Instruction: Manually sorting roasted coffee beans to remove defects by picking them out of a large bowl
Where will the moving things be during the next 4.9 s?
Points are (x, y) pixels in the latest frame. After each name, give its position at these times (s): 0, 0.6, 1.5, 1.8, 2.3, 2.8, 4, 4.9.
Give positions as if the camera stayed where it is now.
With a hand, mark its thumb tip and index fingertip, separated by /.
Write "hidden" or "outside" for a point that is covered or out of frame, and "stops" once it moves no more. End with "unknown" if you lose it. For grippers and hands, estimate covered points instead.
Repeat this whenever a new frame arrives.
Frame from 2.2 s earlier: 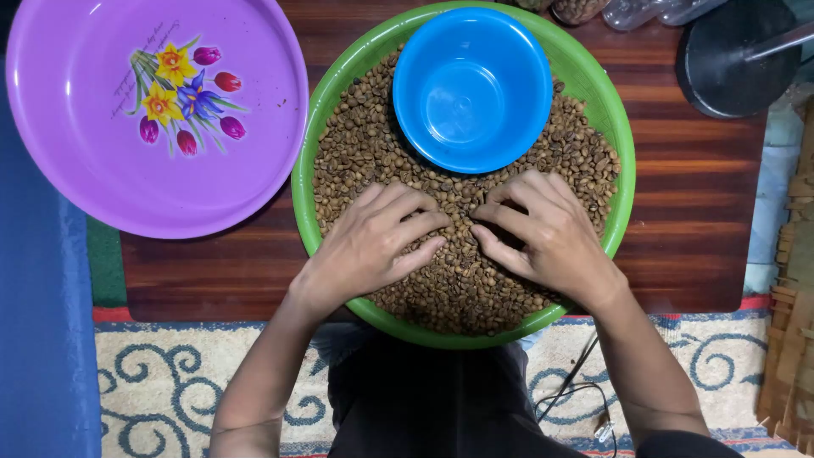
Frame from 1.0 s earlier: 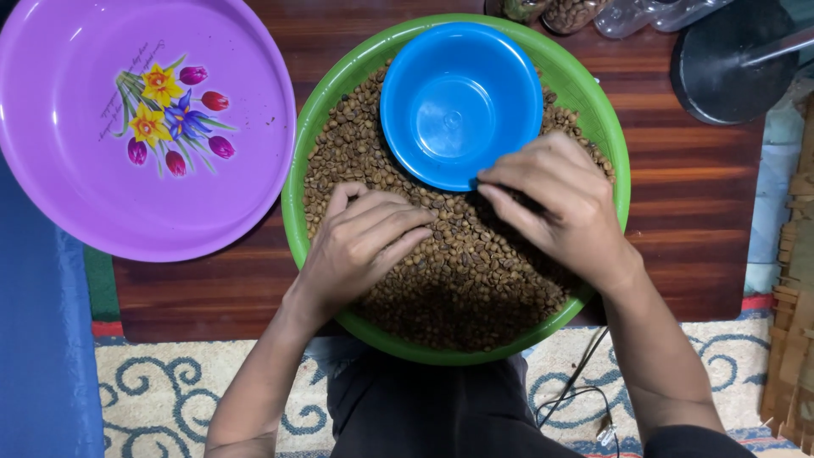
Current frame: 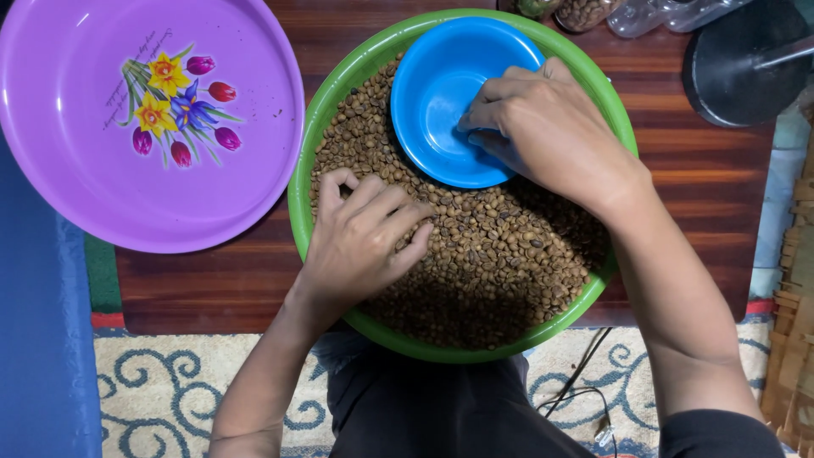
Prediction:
brown coffee bean: hidden hidden hidden hidden hidden hidden (442, 209) (467, 135)
left hand: (433, 220)/(431, 209) (440, 220)/(430, 209) (429, 217)/(433, 210) (435, 221)/(429, 203) (424, 218)/(433, 211) (436, 226)/(436, 207) (437, 215)/(440, 202) (467, 140)/(469, 131)
right hand: (475, 142)/(463, 134) (520, 214)/(518, 191) (509, 223)/(513, 210) (514, 220)/(514, 213) (517, 221)/(516, 212) (510, 225)/(511, 214) (517, 219)/(520, 208) (522, 211)/(530, 206)

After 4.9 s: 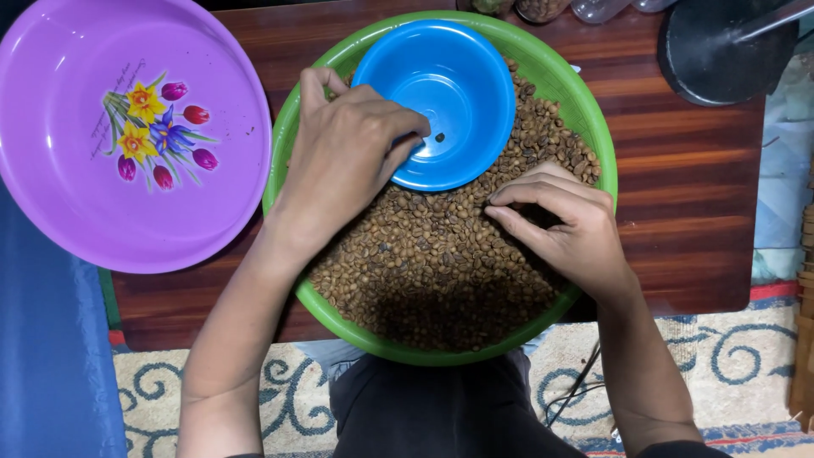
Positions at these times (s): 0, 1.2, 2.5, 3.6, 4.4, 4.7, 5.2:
brown coffee bean: (487, 206) (430, 130) (422, 142) stops
small dark coffee bean: hidden hidden (443, 226) (449, 139) (455, 145) stops
left hand: (426, 143)/(428, 133) (366, 206)/(367, 201) (407, 249)/(407, 229) (440, 239)/(431, 228) (437, 231)/(435, 225) (435, 241)/(432, 228) (430, 240)/(425, 233)
right hand: (486, 210)/(493, 205) (430, 137)/(432, 128) (450, 245)/(442, 220) (446, 149)/(450, 135) (444, 156)/(446, 145) (460, 243)/(458, 219) (451, 242)/(452, 222)

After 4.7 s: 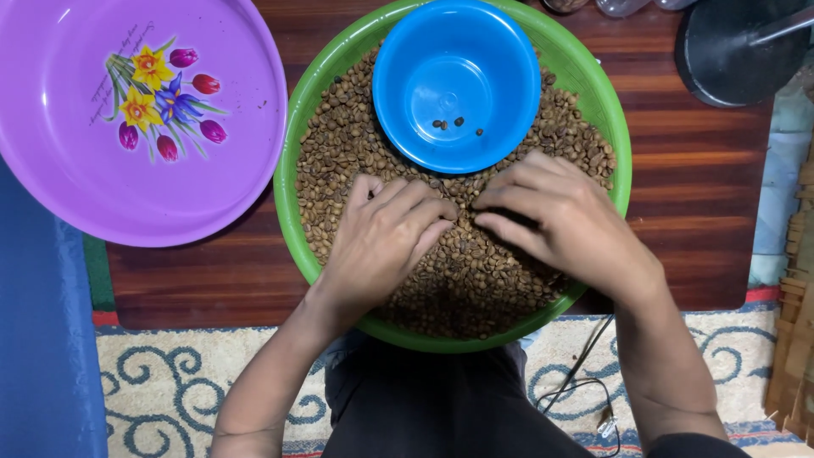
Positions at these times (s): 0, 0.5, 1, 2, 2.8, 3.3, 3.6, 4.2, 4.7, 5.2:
brown coffee bean: hidden (453, 221) (453, 215) hidden (439, 116) stops
light brown coffee bean: hidden hidden hidden hidden hidden (471, 223) (489, 203) (460, 116) (448, 111) (455, 117)
left hand: (452, 226)/(450, 213) (450, 223)/(445, 216) (451, 223)/(450, 203) (429, 105)/(430, 129) (447, 230)/(448, 217) (456, 230)/(449, 229) (451, 224)/(453, 213) (418, 198)/(419, 189) (404, 183)/(408, 170) (428, 119)/(430, 107)
right hand: (479, 228)/(477, 205) (469, 228)/(469, 208) (467, 230)/(466, 208) (473, 228)/(469, 212) (483, 228)/(476, 208) (477, 232)/(471, 212) (491, 213)/(492, 203) (463, 124)/(463, 118) (454, 123)/(441, 108) (452, 217)/(443, 195)

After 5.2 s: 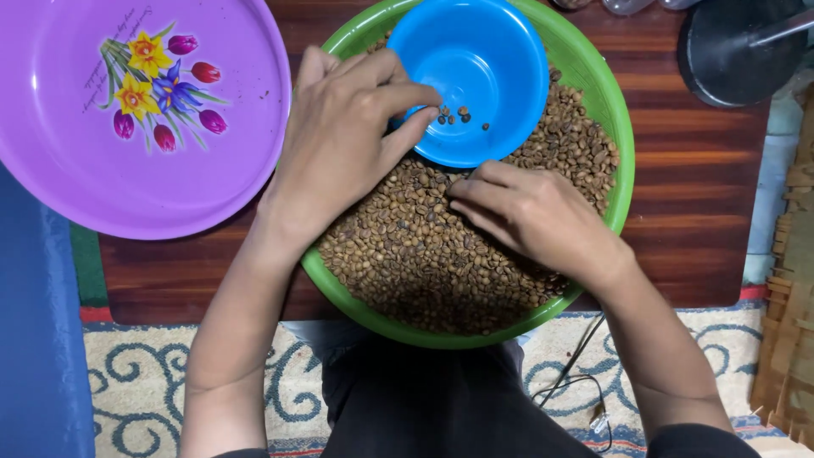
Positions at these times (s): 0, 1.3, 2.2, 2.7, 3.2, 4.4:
narrow tan coffee bean: hidden (496, 182) (489, 108) (474, 109) (489, 108) (489, 108)
left hand: (437, 111)/(440, 99) (388, 223)/(393, 205) (406, 235)/(398, 229) (398, 230)/(384, 240) (422, 216)/(422, 206) (455, 118)/(444, 109)
right hand: (459, 211)/(449, 189) (504, 191)/(498, 176) (487, 115)/(493, 100) (472, 117)/(478, 100) (483, 138)/(486, 124) (514, 204)/(517, 192)

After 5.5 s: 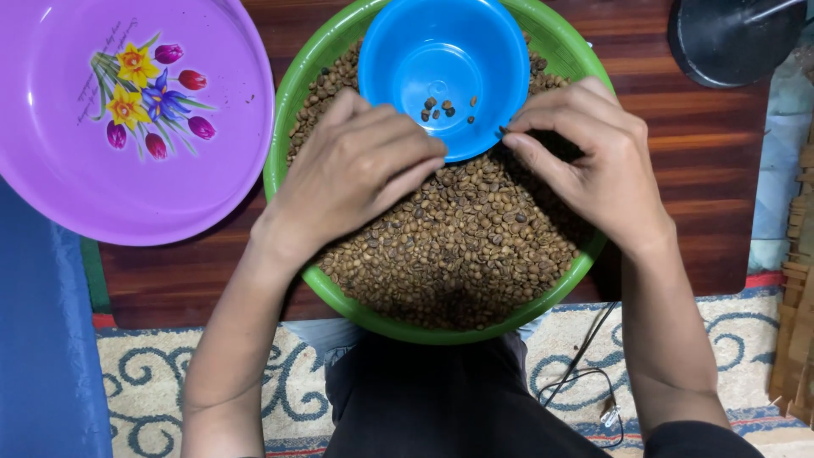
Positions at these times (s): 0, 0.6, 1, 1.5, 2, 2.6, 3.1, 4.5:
dark oval coffee bean: (502, 131) (455, 108) (452, 105) (459, 105) stops
brown coffee bean: hidden hidden hidden hidden hidden (444, 249) (465, 186) (441, 212)
left hand: (443, 167)/(443, 154) (372, 219)/(372, 215) (389, 236)/(394, 232) (431, 251)/(432, 232) (443, 247)/(441, 229) (435, 239)/(431, 230) (420, 230)/(417, 228) (432, 227)/(428, 213)
right hand: (503, 140)/(511, 129) (453, 120)/(463, 109) (451, 118)/(456, 101) (458, 139)/(461, 133) (470, 261)/(463, 230) (460, 265)/(447, 248) (469, 208)/(466, 188) (445, 228)/(443, 202)

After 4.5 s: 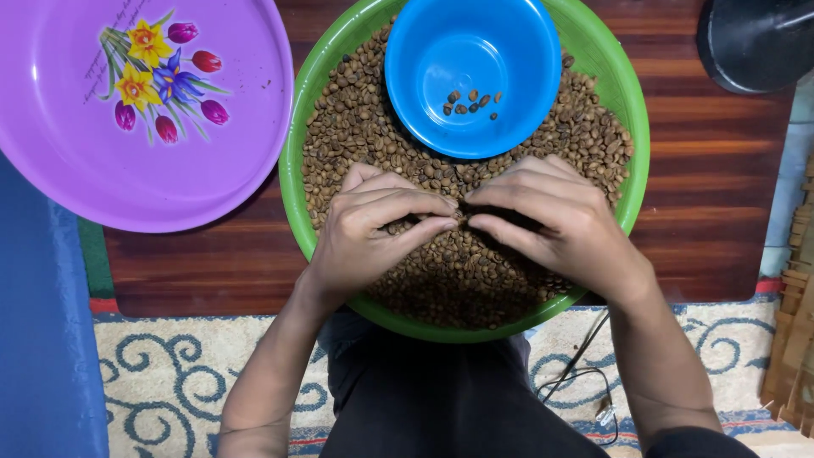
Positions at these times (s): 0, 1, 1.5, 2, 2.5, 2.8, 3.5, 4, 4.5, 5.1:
brown coffee bean: (467, 211) (477, 105) (474, 115) stops
dark coffee bean: hidden hidden hidden hidden hidden hidden (486, 270) (496, 256) (497, 218) (485, 140)
brown coffee bean: hidden hidden hidden hidden hidden hidden hidden (477, 261) (467, 222) (464, 142)
left hand: (456, 226)/(453, 212) (468, 118)/(475, 73) (455, 106)/(461, 81) (455, 174)/(455, 155) (469, 272)/(470, 240) (472, 277)/(461, 254) (482, 270)/(470, 264) (475, 264)/(473, 259) (464, 220)/(462, 219) (460, 150)/(461, 136)
right hand: (470, 228)/(469, 201) (481, 113)/(490, 95) (485, 122)/(486, 111) (532, 152)/(531, 142) (508, 254)/(501, 221) (503, 251)/(502, 225) (487, 281)/(487, 259) (501, 267)/(500, 254) (494, 228)/(514, 203) (486, 151)/(486, 135)

